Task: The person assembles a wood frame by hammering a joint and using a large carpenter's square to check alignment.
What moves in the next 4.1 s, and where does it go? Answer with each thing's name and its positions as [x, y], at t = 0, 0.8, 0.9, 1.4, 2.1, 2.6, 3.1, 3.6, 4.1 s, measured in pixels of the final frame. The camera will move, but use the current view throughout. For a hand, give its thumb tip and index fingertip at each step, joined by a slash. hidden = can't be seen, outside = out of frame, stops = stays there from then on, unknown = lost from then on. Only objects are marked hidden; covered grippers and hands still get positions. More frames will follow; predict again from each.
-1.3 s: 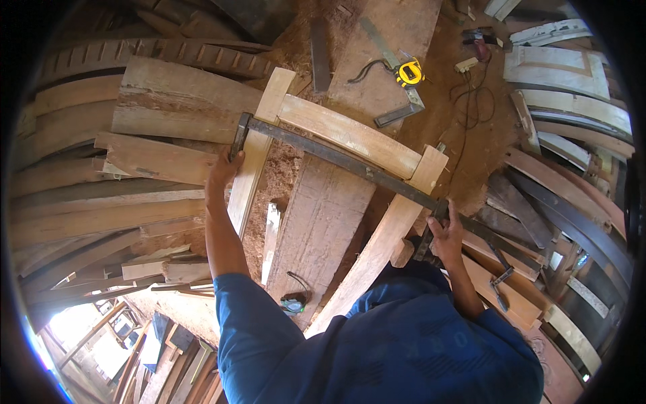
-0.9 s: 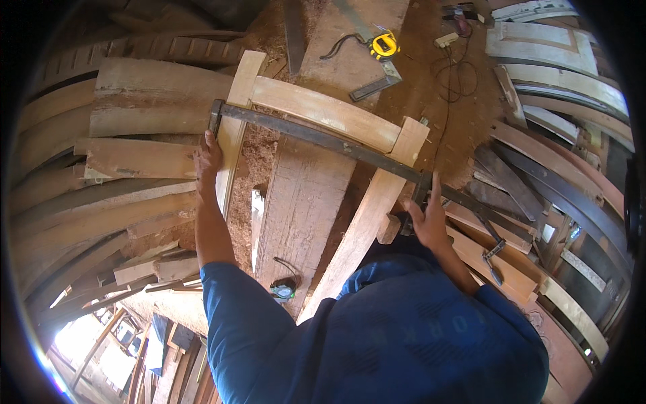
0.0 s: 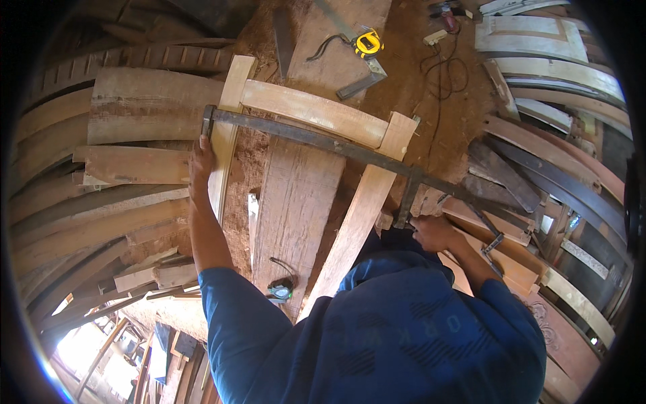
right hand: [415, 237]/[417, 229] [409, 192]/[403, 198] [407, 192]/[402, 199] [406, 196]/[403, 196] [414, 245]/[415, 229] [407, 213]/[410, 207] [406, 189]/[399, 190] [410, 199]/[405, 194] [403, 242]/[411, 222]

